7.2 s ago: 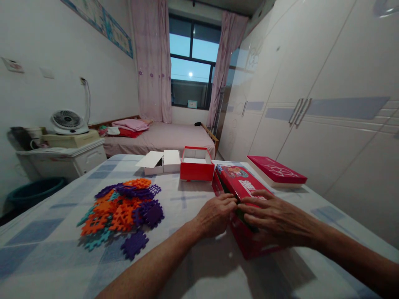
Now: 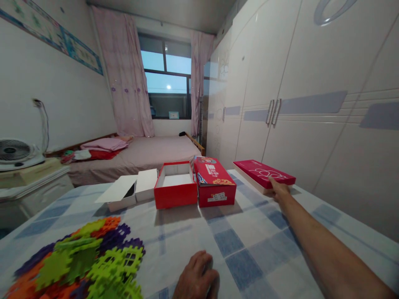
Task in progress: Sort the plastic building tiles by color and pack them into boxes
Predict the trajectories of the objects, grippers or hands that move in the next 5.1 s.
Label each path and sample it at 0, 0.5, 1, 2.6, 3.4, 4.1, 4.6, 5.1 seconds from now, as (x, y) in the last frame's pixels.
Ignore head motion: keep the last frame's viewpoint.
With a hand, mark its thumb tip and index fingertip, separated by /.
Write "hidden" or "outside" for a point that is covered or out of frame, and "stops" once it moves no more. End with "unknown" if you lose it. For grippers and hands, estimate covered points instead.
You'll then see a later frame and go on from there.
magenta lid with flower outline: hidden hidden (264, 163) (232, 176) stops
shallow beige box tray: (254, 183) (254, 183) (254, 183) hidden hidden (194, 205) (111, 207) (79, 204)
bunch of yellow tiles: hidden hidden hidden hidden hidden (167, 239) (95, 246) (61, 295)
left hand: (207, 277)/(217, 277) (209, 278)/(217, 276) (210, 281)/(219, 276) (213, 283)/(221, 280) outside/(242, 287) outside/(143, 276) (122, 286)/(126, 266) (130, 267)/(134, 257)

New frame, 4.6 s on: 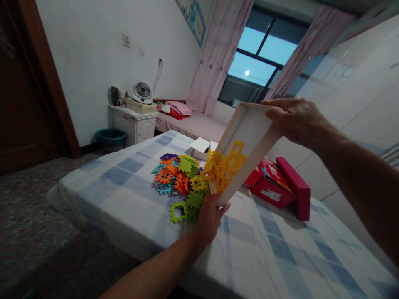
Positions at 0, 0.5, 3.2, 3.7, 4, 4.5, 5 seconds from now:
shallow beige box tray: (242, 154) (232, 144) (333, 219) stops
pile of orange, purple and teal tiles: (170, 176) (170, 176) (170, 176) (170, 176) (170, 176) (175, 176) (180, 181)
bunch of green tiles: (190, 198) (190, 198) (190, 198) (202, 210) (218, 205) (240, 218) (240, 218)
bunch of yellow tiles: (223, 168) (206, 178) (225, 179) stops
left hand: (219, 194)/(218, 188) (218, 190)/(221, 187) (235, 242)/(248, 234) (198, 233)/(203, 195) (220, 225)/(225, 200) (207, 167)/(204, 159) (201, 174)/(195, 160)
right hand: (267, 112)/(259, 113) (242, 102)/(246, 115) (312, 222)/(314, 218) (238, 203)/(238, 194) (242, 201)/(239, 195) (250, 199)/(242, 195) (246, 198)/(240, 193)

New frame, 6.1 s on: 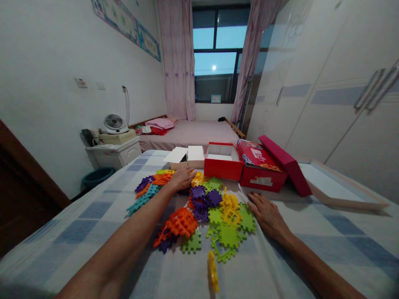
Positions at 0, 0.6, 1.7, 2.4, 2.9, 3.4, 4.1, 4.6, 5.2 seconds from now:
pile of orange, purple and teal tiles: (178, 203) (173, 208) (175, 208) (168, 203) (176, 208) (172, 209) (198, 216) (188, 217) (202, 217)
bunch of yellow tiles: (228, 203) (228, 203) (228, 203) (238, 206) (281, 240) stops
left hand: (194, 170)/(195, 171) (123, 216)/(126, 199) (195, 171)/(193, 174) (242, 191)/(240, 192) (196, 176)/(197, 173) (164, 181)/(164, 175) (241, 197)/(238, 183) (175, 173)/(174, 172) (220, 193)/(217, 182)
right hand: (252, 202)/(248, 196) (230, 294)/(214, 268) (228, 163)/(221, 154) (265, 201)/(261, 192) (274, 197)/(268, 192) (269, 197)/(265, 193) (268, 199)/(261, 195) stops

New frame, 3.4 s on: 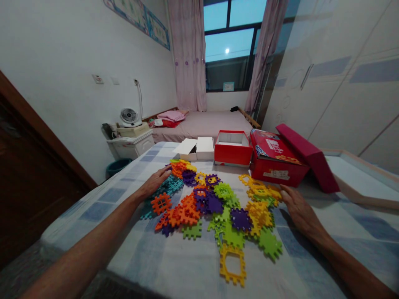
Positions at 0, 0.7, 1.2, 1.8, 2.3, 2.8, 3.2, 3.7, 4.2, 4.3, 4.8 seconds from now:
pile of orange, purple and teal tiles: (181, 198) (206, 206) (196, 206) (210, 207) (210, 205) (210, 204) (210, 203) (228, 202) (227, 200) (227, 200) (233, 201)
left hand: (172, 171)/(172, 166) (250, 190)/(248, 175) (183, 164)/(182, 162) (228, 185)/(225, 173) unknown
right hand: (283, 191)/(279, 186) (282, 193)/(275, 189) (279, 194)/(274, 189) (279, 194)/(273, 190) (279, 194)/(272, 190) (278, 195)/(272, 190) (276, 193)/(271, 189) (275, 194)/(272, 189) (288, 189)/(282, 184) (293, 187)/(286, 184) (314, 202)/(308, 194)

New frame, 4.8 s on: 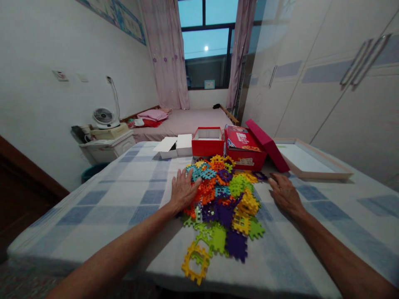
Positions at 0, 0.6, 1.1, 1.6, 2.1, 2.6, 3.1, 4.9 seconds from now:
bunch of green tiles: (215, 233) (215, 234) (236, 208) (223, 219) stops
small bunch of purple tiles: (260, 176) (262, 177) (263, 177) (265, 181) (261, 175) (212, 213) (220, 218) (341, 196)
left hand: (198, 180)/(193, 171) (212, 227)/(222, 204) (235, 264)/(247, 247) (214, 185)/(219, 178) (188, 169)/(191, 172) (188, 169)/(192, 173) (190, 171)/(193, 175) (190, 172)/(192, 172)
right hand: (271, 182)/(269, 176) (268, 190)/(262, 181) (266, 186)/(262, 179) (264, 185)/(264, 183) (262, 175)/(259, 175) (217, 221)/(218, 212) (231, 219)/(223, 211) unknown

